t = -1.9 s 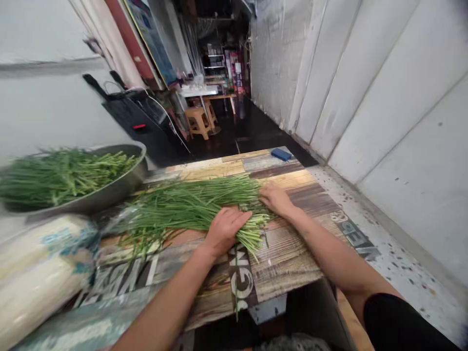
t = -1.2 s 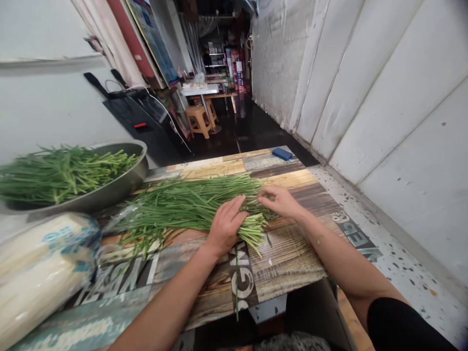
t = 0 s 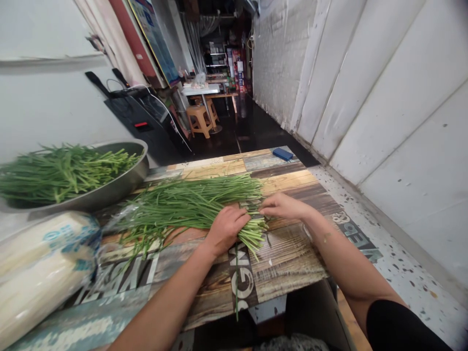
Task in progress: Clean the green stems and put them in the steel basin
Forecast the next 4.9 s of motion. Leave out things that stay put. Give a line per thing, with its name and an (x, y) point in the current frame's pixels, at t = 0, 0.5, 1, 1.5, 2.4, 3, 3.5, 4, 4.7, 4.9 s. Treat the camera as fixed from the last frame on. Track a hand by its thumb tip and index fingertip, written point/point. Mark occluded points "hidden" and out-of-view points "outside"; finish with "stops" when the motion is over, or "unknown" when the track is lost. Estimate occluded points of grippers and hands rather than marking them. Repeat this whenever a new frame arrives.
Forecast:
left hand: (249, 224)/(251, 218) (250, 224)/(253, 219) (249, 222)/(252, 217) (251, 224)/(253, 218) (249, 225)/(251, 213) (240, 217)/(242, 208) (244, 222)/(247, 214) stops
right hand: (259, 214)/(263, 217) (265, 184)/(274, 200) (268, 183)/(276, 198) (255, 195)/(257, 200) (258, 199)/(259, 200) (257, 207)/(260, 208) (260, 205)/(261, 204) (252, 209)/(261, 213) (257, 197)/(265, 208) (262, 188)/(272, 198)

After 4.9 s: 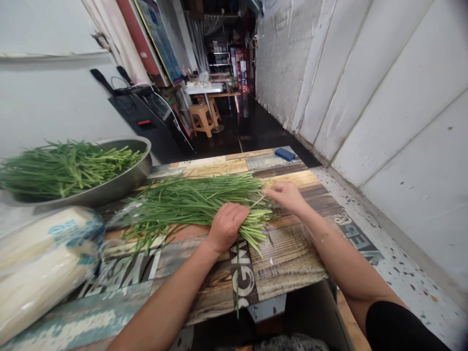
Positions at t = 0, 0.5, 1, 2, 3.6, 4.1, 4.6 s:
thick bunch of green stems: (211, 214) (211, 214) (207, 207) (207, 212) (184, 200) outside hidden
left hand: (247, 220)/(251, 213) (248, 221)/(253, 213) (227, 219)/(229, 206) (241, 221)/(244, 214) (207, 191)/(206, 184) outside unknown
right hand: (264, 187)/(274, 198) (262, 189)/(269, 200) (252, 207)/(251, 200) (251, 200)/(246, 201) (214, 199)/(209, 184) stops

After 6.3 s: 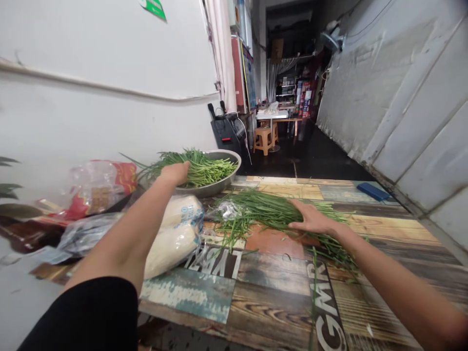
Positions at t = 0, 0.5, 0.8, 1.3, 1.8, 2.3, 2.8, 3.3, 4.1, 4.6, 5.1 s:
left hand: (191, 175)/(192, 167) (311, 217)/(305, 216) (308, 238)/(311, 235) (327, 238)/(330, 232) (324, 240)/(326, 238) (323, 239)/(325, 240) (326, 242)/(326, 243) (327, 242)/(327, 241) (318, 234)/(316, 238) (321, 237)/(317, 240) (329, 242)/(324, 243)
right hand: (290, 224)/(287, 201) (358, 227)/(350, 229) (347, 241)/(346, 243) (350, 243)/(344, 240) (332, 241)/(333, 238) (339, 237)/(344, 243) (332, 242)/(328, 239) (337, 237)/(334, 246) (354, 226)/(371, 239) (336, 241)/(332, 243) (345, 232)/(341, 236)

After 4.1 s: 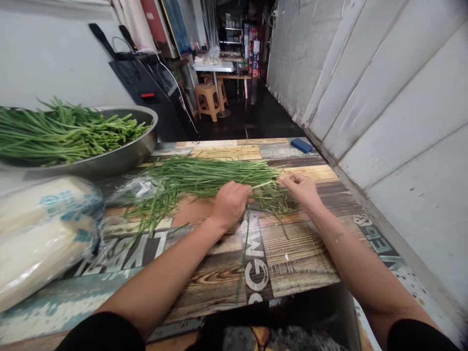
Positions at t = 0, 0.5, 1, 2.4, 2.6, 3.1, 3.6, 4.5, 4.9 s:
left hand: (249, 191)/(250, 195) (252, 192)/(251, 197) (259, 196)/(256, 198) (244, 188)/(247, 185) (244, 187)/(250, 183) (254, 194)/(259, 191) (258, 198)/(260, 198) (253, 195)/(258, 196) (254, 197)/(257, 198)
right hand: (281, 176)/(294, 185) (266, 193)/(265, 196) (272, 183)/(270, 188) (267, 195)/(268, 199) (273, 184)/(273, 193) (272, 184)/(273, 194) (266, 196)/(276, 207) (271, 186)/(270, 189) (271, 184)/(280, 197)

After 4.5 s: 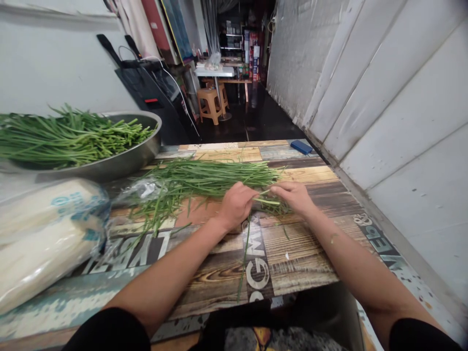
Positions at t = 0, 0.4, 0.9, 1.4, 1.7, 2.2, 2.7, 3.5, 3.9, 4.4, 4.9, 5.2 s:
left hand: (254, 196)/(258, 197) (254, 198)/(258, 199) (237, 183)/(241, 184) (250, 192)/(255, 186) (255, 196)/(259, 196) (247, 197)/(253, 196) (247, 199)/(255, 195) (250, 198)/(255, 197) (247, 196)/(253, 194) (241, 188)/(246, 187) (253, 198)/(258, 196) (250, 202)/(263, 196)
right hand: (272, 186)/(270, 190) (271, 185)/(281, 197) (271, 185)/(271, 188) (268, 189)/(269, 195) (262, 200)/(259, 191) (278, 183)/(276, 187) (265, 196)/(263, 190) (297, 165)/(292, 189) (281, 177)/(282, 188) (273, 185)/(273, 188) (268, 193)/(265, 193) (266, 194)/(263, 197)

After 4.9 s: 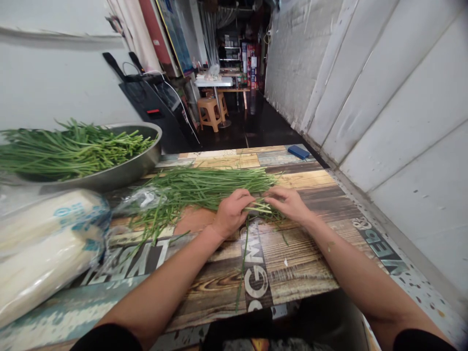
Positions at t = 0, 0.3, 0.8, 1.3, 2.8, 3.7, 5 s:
thin bunch of green stems: (219, 202) (220, 202) (220, 203) (220, 203) (220, 204) (195, 192) (215, 203)
left hand: (250, 204)/(256, 202) (248, 208)/(260, 202) (247, 207)/(257, 201) (249, 208)/(258, 201) (250, 209)/(255, 210) (202, 175)/(213, 179) (243, 204)/(252, 200)
right hand: (265, 199)/(263, 199) (263, 201)/(261, 203) (274, 183)/(271, 193) (266, 196)/(264, 195) (280, 181)/(286, 189) (265, 194)/(268, 194) (267, 198)/(271, 203)

